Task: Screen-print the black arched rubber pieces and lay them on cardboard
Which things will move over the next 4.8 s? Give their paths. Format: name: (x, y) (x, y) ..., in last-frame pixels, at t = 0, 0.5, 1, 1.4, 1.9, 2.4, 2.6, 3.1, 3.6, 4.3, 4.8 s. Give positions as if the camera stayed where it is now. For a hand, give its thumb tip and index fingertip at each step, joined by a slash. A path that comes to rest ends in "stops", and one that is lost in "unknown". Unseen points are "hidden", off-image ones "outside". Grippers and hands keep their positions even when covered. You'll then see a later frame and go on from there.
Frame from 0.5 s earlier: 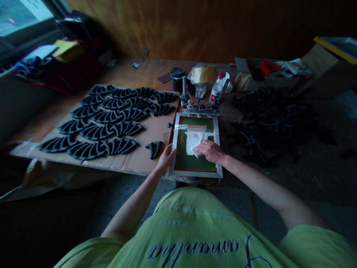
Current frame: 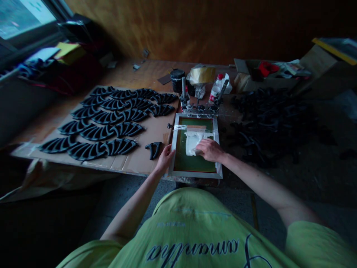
yellow-edged screen printing frame: (196, 146) (206, 119) (206, 96) (206, 96) (206, 96) (199, 142) (196, 147) (196, 145) (195, 146) (207, 96) (207, 96)
ink-covered squeegee: (199, 146) (200, 104) (200, 104) (200, 104) (200, 104) (200, 104) (197, 130) (199, 141) (198, 125) hidden hidden
black arched rubber piece: hidden (199, 147) (181, 153) (171, 152) (146, 151) stops
black arched rubber piece: hidden hidden hidden (239, 135) (201, 145) hidden hidden hidden hidden (196, 143) (172, 148)
left hand: (175, 149)/(173, 145) (152, 107)/(168, 110) (184, 151)/(189, 158) unknown
right hand: (196, 152)/(195, 151) (218, 123)/(220, 125) (191, 152)/(192, 153) (235, 135)/(240, 133) (207, 143)/(203, 141) (219, 133)/(216, 135) (199, 134)/(198, 124) (200, 148)/(198, 150) (200, 126)/(198, 116) (197, 147)/(199, 148) (227, 141)/(229, 145)

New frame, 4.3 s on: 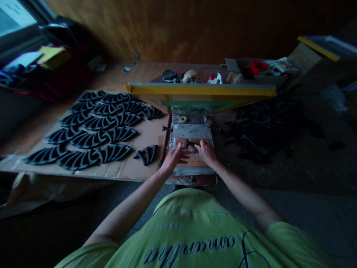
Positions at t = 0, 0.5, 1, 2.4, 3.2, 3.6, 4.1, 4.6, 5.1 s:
yellow-edged screen printing frame: (196, 98) (196, 98) (196, 98) (192, 147) (199, 111) (201, 98) stops
ink-covered squeegee: hidden hidden hidden (192, 146) (194, 97) stops
black arched rubber piece: (191, 144) (167, 152) (135, 162) (135, 162) (135, 162) (135, 162) (135, 162) (135, 162) (132, 157)
black arched rubber piece: hidden hidden (198, 147) hidden (195, 149) (187, 146) (126, 175) (132, 165) (129, 165)
black arched rubber piece: hidden hidden hidden hidden hidden hidden (221, 129) (209, 137) (193, 148)
right hand: (193, 148)/(196, 149) (223, 140)/(225, 144) (204, 145)/(201, 142) (195, 150)/(193, 151) (210, 131)/(212, 131) (190, 151)/(192, 152) (221, 128)/(220, 128) unknown

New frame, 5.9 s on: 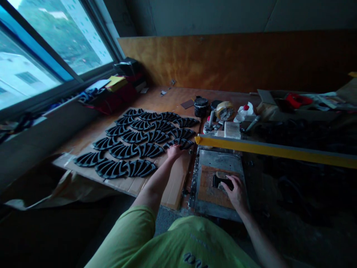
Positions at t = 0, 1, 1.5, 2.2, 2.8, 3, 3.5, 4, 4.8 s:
yellow-edged screen printing frame: (257, 147) (238, 188) (226, 187) (226, 187) (258, 177) (258, 151) (257, 150) (257, 150) (230, 184)
ink-covered squeegee: (232, 130) (232, 130) (224, 177) (227, 194) (237, 142) stops
black arched rubber piece: (185, 143) (188, 150) stops
black arched rubber piece: (180, 142) (182, 149) stops
black arched rubber piece: (222, 182) hidden hidden hidden (223, 184) (222, 181) (197, 176) hidden hidden
left hand: (185, 150)/(181, 147) (197, 164)/(200, 164) (197, 181)/(194, 173) (198, 183)/(196, 178) (189, 146)/(198, 146) (195, 146)/(199, 147) (198, 177)/(199, 181) unknown
right hand: (222, 182)/(225, 176) (252, 175)/(249, 172) (222, 176)/(221, 176) (222, 191)/(219, 189) (244, 168)/(246, 168) (226, 182)/(229, 183) (237, 189)/(235, 189) (278, 187)/(278, 183) (246, 172)/(242, 169)

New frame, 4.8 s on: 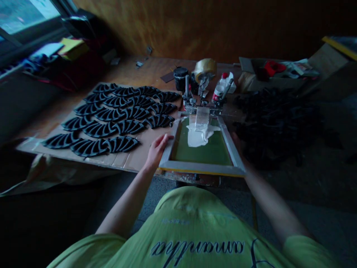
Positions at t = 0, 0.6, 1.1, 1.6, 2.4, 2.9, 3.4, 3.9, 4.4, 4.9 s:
yellow-edged screen printing frame: (201, 142) (198, 145) (198, 145) (212, 104) (210, 96) (210, 96) (200, 143) (197, 145) (198, 145) (213, 110)
ink-covered squeegee: (202, 118) (200, 151) (199, 142) (204, 93) (204, 93) (204, 93) (204, 93) (199, 149) (200, 143) (203, 96)
black arched rubber piece: hidden hidden hidden (201, 148) (176, 149) (151, 150) stops
black arched rubber piece: hidden hidden hidden hidden (237, 149) (207, 144) hidden hidden hidden (144, 154)
left hand: (168, 135)/(173, 136) (176, 149)/(175, 145) (176, 149)/(174, 144) (157, 102)/(171, 105) unknown
right hand: (219, 135)/(217, 134) (204, 151)/(200, 153) (197, 145)/(194, 140) (209, 139)/(213, 139) (236, 151)/(237, 145) (210, 144)/(205, 143) unknown

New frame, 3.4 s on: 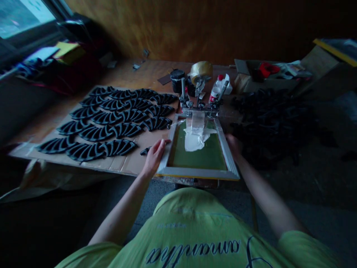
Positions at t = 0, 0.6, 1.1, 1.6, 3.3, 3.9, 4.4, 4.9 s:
yellow-edged screen printing frame: (198, 145) (195, 146) (196, 146) (209, 112) (200, 142) (195, 147) (195, 147) (206, 124)
ink-covered squeegee: (197, 121) (196, 152) (197, 145) (199, 99) (199, 99) (197, 152) (198, 146) (199, 107)
left hand: (164, 140)/(169, 140) (174, 152)/(172, 147) (174, 152)/(172, 147) (152, 106)/(166, 108) (162, 133)/(170, 134) (174, 152)/(172, 148) (174, 152)/(172, 148) (152, 111)/(166, 115)

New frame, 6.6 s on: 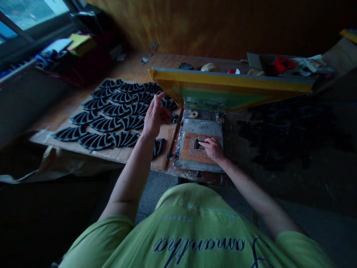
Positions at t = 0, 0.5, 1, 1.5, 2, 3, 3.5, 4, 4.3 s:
yellow-edged screen printing frame: (218, 90) (202, 143) (201, 143) (201, 142) (215, 117) (219, 93) stops
ink-covered squeegee: (208, 101) (208, 101) (201, 147) (203, 144) (208, 100) hidden hidden hidden hidden
black arched rubber piece: (154, 149) (154, 149) (154, 149) (154, 149) (154, 149) (154, 149) (154, 149) (147, 146) (147, 139)
black arched rubber piece: (142, 152) (142, 152) (142, 152) (142, 152) (142, 152) (142, 152) (142, 152) (142, 149) (140, 139)
black arched rubber piece: (201, 144) hidden hidden hidden (204, 145) (137, 162) (139, 159) (140, 155) (137, 144)
left hand: (157, 98)/(166, 100) (176, 144)/(176, 139) (178, 148)/(177, 144) (178, 147)/(177, 144) (161, 105)/(173, 107) (143, 157)/(147, 161) unknown
right hand: (203, 146)/(198, 144) (226, 125)/(228, 118) (205, 148)/(202, 150) (200, 149)/(199, 147) (225, 123)/(226, 125) (250, 140)/(248, 139) (244, 141)/(244, 138) (243, 142)/(242, 140) (246, 142)/(246, 140)

